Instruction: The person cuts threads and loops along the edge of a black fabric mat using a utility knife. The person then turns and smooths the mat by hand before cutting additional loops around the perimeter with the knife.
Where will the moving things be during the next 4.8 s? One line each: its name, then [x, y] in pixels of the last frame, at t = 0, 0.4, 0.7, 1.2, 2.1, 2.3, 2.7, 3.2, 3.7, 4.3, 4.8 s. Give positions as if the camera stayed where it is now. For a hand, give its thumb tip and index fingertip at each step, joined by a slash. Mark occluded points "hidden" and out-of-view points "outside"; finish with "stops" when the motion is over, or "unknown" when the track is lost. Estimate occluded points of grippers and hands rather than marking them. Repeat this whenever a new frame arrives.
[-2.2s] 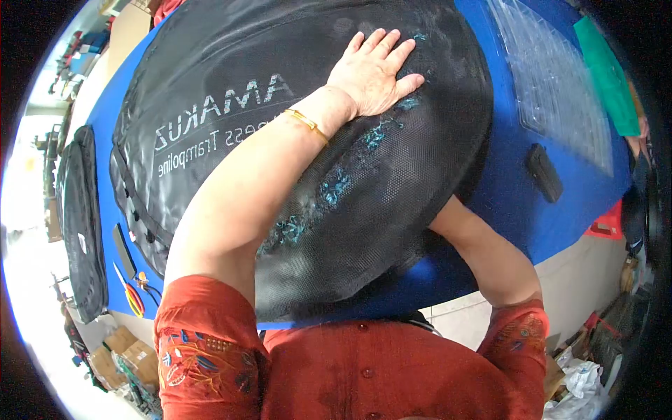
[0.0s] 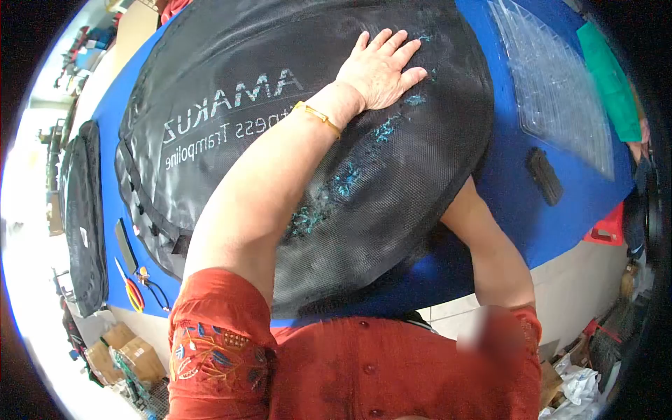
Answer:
round black trampoline mat: [310, 126] [302, 131] [294, 136] [293, 134] [299, 135] [301, 135] [303, 135] [261, 155] [237, 167] [226, 172] [248, 152]
left hand: [423, 73]/[416, 39] [425, 119]/[397, 111] [409, 216]/[394, 155] [403, 225]/[394, 165] unknown

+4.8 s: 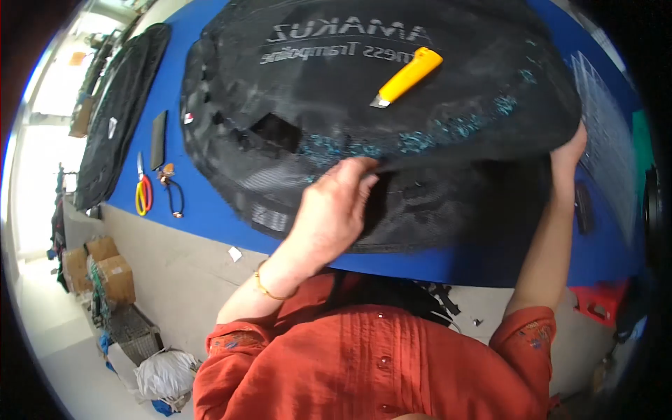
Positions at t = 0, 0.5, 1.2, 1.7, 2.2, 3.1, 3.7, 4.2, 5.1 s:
round black trampoline mat: [378, 71] [393, 68] [394, 68] [396, 77] [397, 75] [385, 72] [384, 70] [378, 63] [313, 59]
small bright blue piece: hidden [533, 134] [525, 131] [563, 142] [563, 142] hidden hidden hidden hidden
left hand: [370, 177]/[373, 161] [362, 149]/[351, 142] [359, 146]/[341, 137] [368, 205]/[388, 179] [375, 212]/[396, 184] [380, 216]/[398, 188] [388, 221]/[400, 190] [389, 222]/[401, 189] [394, 235]/[398, 196]
right hand: [555, 111]/[560, 102] [540, 122]/[528, 116] [533, 118]/[529, 106] [599, 119]/[598, 110] [512, 89]/[525, 68] [554, 93]/[549, 88] [546, 98]/[561, 97] [523, 89]/[542, 76] [530, 89]/[537, 77]

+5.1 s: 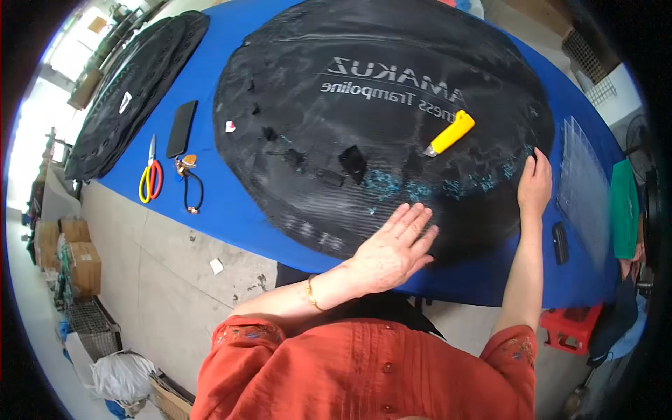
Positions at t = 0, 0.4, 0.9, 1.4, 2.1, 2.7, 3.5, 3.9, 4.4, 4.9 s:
left hand: [427, 260]/[435, 230] [428, 265]/[426, 251] [201, 219]/[177, 186] [127, 73]/[132, 107] [164, 85]/[177, 98] [101, 65]/[142, 94] [334, 148]/[323, 129] [365, 176]/[350, 144] [357, 186]/[354, 177] [354, 188]/[351, 180]
right hand: [531, 158]/[537, 149] [530, 160]/[537, 148] [535, 242]/[539, 229] [526, 255]/[531, 241] [526, 257]/[532, 241] [526, 256]/[532, 241] [528, 253]/[533, 243] [512, 231]/[529, 214] [503, 224]/[512, 203] [487, 166]/[486, 134]

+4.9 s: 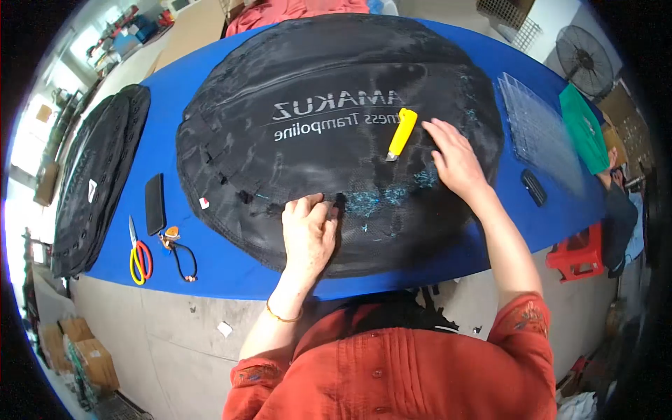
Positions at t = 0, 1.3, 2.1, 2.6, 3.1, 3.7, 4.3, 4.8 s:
round black trampoline mat: [338, 134] [321, 143] [330, 139] [347, 137] [343, 139] [345, 132] [343, 122] [354, 106]
yellow utility knife: [402, 133] [413, 138] [412, 138] [411, 137] [410, 134] [405, 149] [407, 156] [432, 184]
left hand: [332, 212]/[327, 205] [321, 215]/[285, 185] [221, 196]/[215, 201] [224, 208]/[227, 211] [228, 213]/[229, 225] [231, 219]/[233, 230] [240, 227]/[247, 231] [257, 233]/[263, 236]
right hand: [440, 150]/[429, 123] [418, 148]/[407, 132] unknown

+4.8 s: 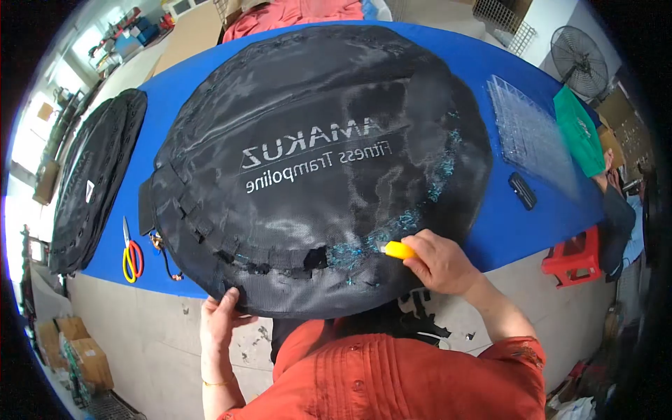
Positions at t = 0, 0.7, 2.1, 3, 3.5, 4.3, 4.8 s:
round black trampoline mat: [323, 168] [325, 202] [335, 203] [304, 206] [281, 204] [293, 200] [300, 205]
yellow utility knife: [407, 251] [387, 260] [403, 238] [420, 243] [431, 272] [433, 277] [432, 278]
left hand: [233, 289]/[240, 290] [239, 277]/[243, 275] [246, 292]/[247, 278] [254, 295]/[263, 296] [254, 298]/[265, 296] [255, 296]/[260, 287] [287, 296]/[267, 270]
right hand: [406, 262]/[407, 242] [387, 269]/[390, 253] [401, 243]/[408, 227] [407, 250]/[417, 232] [412, 281]/[419, 277] [418, 272]/[421, 266] [418, 269]/[422, 270]

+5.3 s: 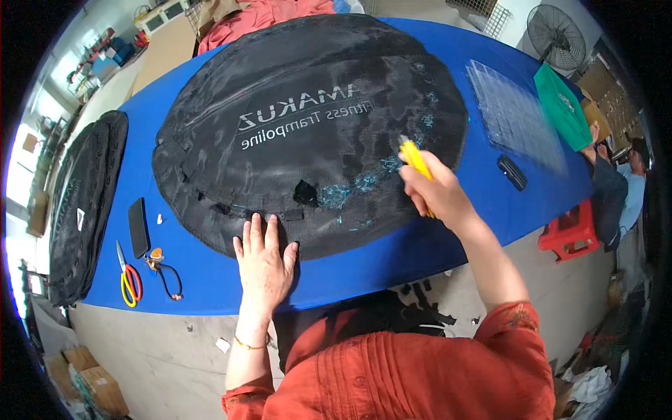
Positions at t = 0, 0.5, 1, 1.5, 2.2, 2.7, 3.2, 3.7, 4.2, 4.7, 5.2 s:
round black trampoline mat: [312, 134] [319, 131] [308, 137] [305, 139] [304, 138] [298, 140] [300, 143] [296, 149] stops
yellow utility knife: [418, 173] [365, 150] [364, 167] [365, 163] [362, 144] [356, 155] [354, 168] [357, 173] [348, 176] [350, 181] [350, 189]
left hand: [291, 245]/[268, 217] [311, 190]/[295, 188] [301, 194]/[295, 199] [301, 191]/[293, 193] [300, 192]/[291, 198] [309, 192]/[298, 194] [305, 193]/[297, 192] [298, 191]/[300, 186] [305, 198]/[297, 191] stops
right hand: [405, 168]/[400, 161] [361, 142]/[353, 138] [361, 157]/[352, 151] [365, 162]/[358, 147] [357, 154]/[354, 123] [347, 159]/[346, 134] [343, 178]/[336, 143] [339, 174]/[337, 170] [330, 180]/[330, 173] [333, 186]/[327, 175] [333, 192]/[330, 181]

